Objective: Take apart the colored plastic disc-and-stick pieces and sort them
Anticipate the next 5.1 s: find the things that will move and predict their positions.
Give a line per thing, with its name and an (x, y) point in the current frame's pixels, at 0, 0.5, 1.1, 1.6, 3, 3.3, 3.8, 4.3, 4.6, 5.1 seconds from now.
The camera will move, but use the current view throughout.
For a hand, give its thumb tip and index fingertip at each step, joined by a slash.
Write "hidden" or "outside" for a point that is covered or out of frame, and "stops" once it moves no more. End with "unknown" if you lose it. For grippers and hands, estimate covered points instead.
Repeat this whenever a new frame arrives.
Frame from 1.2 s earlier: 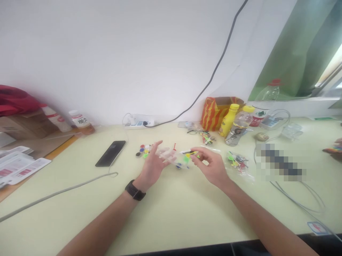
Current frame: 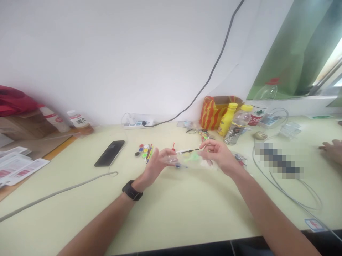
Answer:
clear plastic bag: (190, 159) (182, 182) (180, 167) (181, 164) (165, 149) (162, 145) (178, 156) (180, 164) (179, 164) (177, 162)
green disc-and-stick piece: (194, 156) (189, 175) (175, 171) (172, 166) (159, 157) (161, 156) (171, 164) (178, 173) (176, 171) (175, 171)
blue disc-and-stick piece: (178, 165) (178, 165) hidden hidden (184, 167) (189, 169) (205, 142) (209, 141) (194, 150) (178, 155)
left hand: (157, 146)/(176, 155) (181, 198)/(193, 170) (180, 179)/(189, 159) (183, 183)/(185, 152) (164, 147)/(166, 145) (164, 144)/(165, 140) (183, 168)/(183, 156) (190, 178)/(189, 165) (189, 173)/(187, 161) (187, 171)/(185, 161)
right hand: (199, 155)/(201, 151) (192, 168)/(193, 163) (198, 151)/(197, 153) (199, 169)/(195, 154) (192, 170)/(187, 171) (188, 170)/(184, 169) (208, 141)/(206, 139) (220, 138)/(220, 133) (203, 145)/(201, 143) (182, 146)/(182, 150)

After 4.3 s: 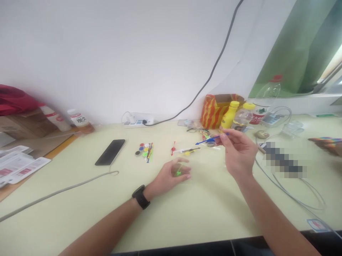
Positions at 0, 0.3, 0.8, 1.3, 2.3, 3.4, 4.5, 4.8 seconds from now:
clear plastic bag: (181, 164) (180, 164) (178, 161) (180, 160) (181, 157) (178, 157) (179, 159) (180, 155)
green disc-and-stick piece: (178, 173) (177, 170) (175, 170) (179, 169) (180, 168) (174, 163) hidden hidden
blue disc-and-stick piece: (210, 141) (194, 149) (179, 154) (185, 169) (185, 168) (179, 164) (185, 172) (184, 169)
yellow disc-and-stick piece: (187, 153) (187, 153) (187, 153) (187, 153) (202, 133) (185, 154) (188, 165) (186, 163)
black disc-and-stick piece: (191, 150) (191, 150) (191, 150) (191, 150) (191, 150) hidden (191, 150) (195, 130)
left hand: (191, 177)/(189, 164) (189, 173)/(188, 160) (188, 170)/(186, 160) (188, 175)/(187, 159) (187, 172)/(185, 162) (181, 166)/(178, 159) (185, 168)/(185, 161) (185, 167)/(183, 159)
right hand: (221, 138)/(221, 132) (203, 145)/(202, 142) (182, 146)/(182, 149) (201, 133)/(202, 138) (201, 138)/(201, 139) (193, 147)/(191, 137) (191, 152)/(189, 154) (206, 133)/(206, 128)

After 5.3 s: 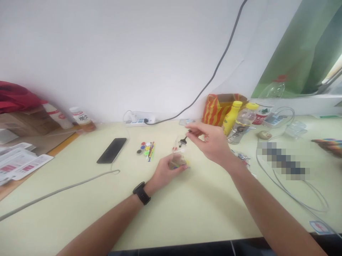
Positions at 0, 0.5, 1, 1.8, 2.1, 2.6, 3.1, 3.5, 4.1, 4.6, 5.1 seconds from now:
blue disc-and-stick piece: hidden hidden hidden hidden hidden hidden (184, 168) (183, 169) (184, 166) (180, 161) (180, 162)
yellow disc-and-stick piece: (186, 163) (188, 165) (188, 164) (184, 160) (183, 160) (183, 161) (185, 164) (184, 162) (184, 161) stops
black disc-and-stick piece: (183, 142) (179, 154) (179, 162) (177, 162) hidden hidden hidden hidden hidden hidden hidden
white disc-and-stick piece: (183, 150) (183, 150) (183, 150) (191, 127) (183, 133) (174, 151) (179, 162) (179, 159) (178, 160) hidden hidden
red disc-and-stick piece: (175, 149) (175, 149) (175, 149) (175, 149) (175, 149) (175, 149) (175, 149) (181, 135) (179, 136) (170, 151) (176, 154)
left hand: (187, 166)/(185, 160) (188, 171)/(186, 162) (188, 171)/(186, 160) (185, 165)/(184, 166) (184, 163)/(182, 165) (185, 164)/(181, 163) (186, 168)/(186, 165) (185, 165)/(183, 161) (185, 166)/(183, 161) (182, 161)/(179, 159) (181, 158)/(181, 150)
right hand: (189, 134)/(185, 132) (184, 147)/(183, 153) (184, 134)/(182, 138) (191, 125)/(191, 126) (183, 130)/(184, 128) (176, 142)/(173, 140) (179, 143)/(174, 143) (181, 137)/(180, 139) (185, 130)/(184, 133) (177, 140)/(175, 145) (180, 148)/(183, 147)

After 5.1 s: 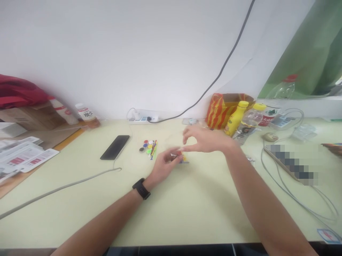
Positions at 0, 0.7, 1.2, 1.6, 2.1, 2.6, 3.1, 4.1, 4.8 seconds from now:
clear plastic bag: (180, 154) (184, 167) (183, 169) (184, 168) (183, 166) (184, 169) (184, 171) (183, 172) (184, 176)
green disc-and-stick piece: hidden (180, 177) (178, 179) (179, 178) (178, 175) (180, 178) (180, 182) (179, 181) (180, 187)
blue disc-and-stick piece: (183, 161) (187, 175) (185, 177) (185, 176) (184, 173) (187, 176) (187, 181) (185, 179) (186, 185)
yellow disc-and-stick piece: (185, 158) (191, 171) (189, 172) (189, 171) (188, 168) (190, 167) (191, 174) (190, 175) (191, 179)
black disc-and-stick piece: hidden (178, 171) (176, 173) (176, 171) (176, 169) (178, 172) (177, 176) (176, 174) (177, 180)
red disc-and-stick piece: (179, 153) (186, 165) (186, 166) (185, 166) (183, 164) (185, 166) (186, 171) (185, 170) (187, 174)
left hand: (183, 157)/(183, 149) (184, 158)/(187, 159) (184, 158)/(184, 156) (184, 158)/(184, 156) (182, 156)/(182, 155) (182, 155)/(182, 156) (177, 153)/(179, 150) (179, 153)/(181, 154) (182, 157)/(183, 159)
right hand: (183, 147)/(186, 147) (192, 155)/(192, 153) (196, 158)/(193, 156) (195, 159)/(193, 155) (191, 157)/(191, 157) (191, 157)/(191, 156) (193, 155)/(189, 150) (191, 157)/(190, 152) (189, 157)/(188, 161)

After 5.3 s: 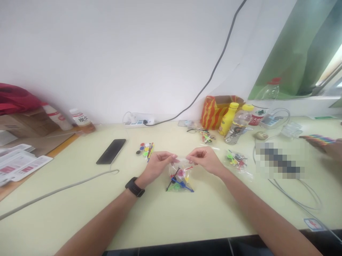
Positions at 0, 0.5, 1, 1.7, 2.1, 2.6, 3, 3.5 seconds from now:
clear plastic bag: (180, 176) (179, 174) (180, 173) (179, 170) (180, 167) stops
green disc-and-stick piece: (176, 186) (175, 184) (176, 183) (175, 178) (177, 175) (176, 172) stops
blue disc-and-stick piece: (182, 185) (181, 183) (182, 181) (181, 176) (181, 173) (181, 170) stops
yellow disc-and-stick piece: (186, 178) (186, 177) (186, 175) (185, 171) (185, 168) (185, 165) stops
black disc-and-stick piece: (174, 180) (173, 178) (173, 177) (173, 172) (173, 170) stops
red disc-and-stick piece: (180, 173) (180, 172) (180, 170) (179, 166) (180, 164) (179, 162) stops
left hand: (177, 157)/(178, 158) (174, 154)/(176, 155) (176, 158)/(176, 156) (174, 156)/(174, 150) (173, 156)/(174, 154) (172, 156)/(173, 156) stops
right hand: (186, 158)/(187, 160) (187, 158)/(188, 160) (186, 160)/(185, 157) (187, 155)/(184, 155) (188, 152)/(186, 152) (189, 153)/(187, 153) (187, 154)/(185, 154) (189, 154)/(185, 155)

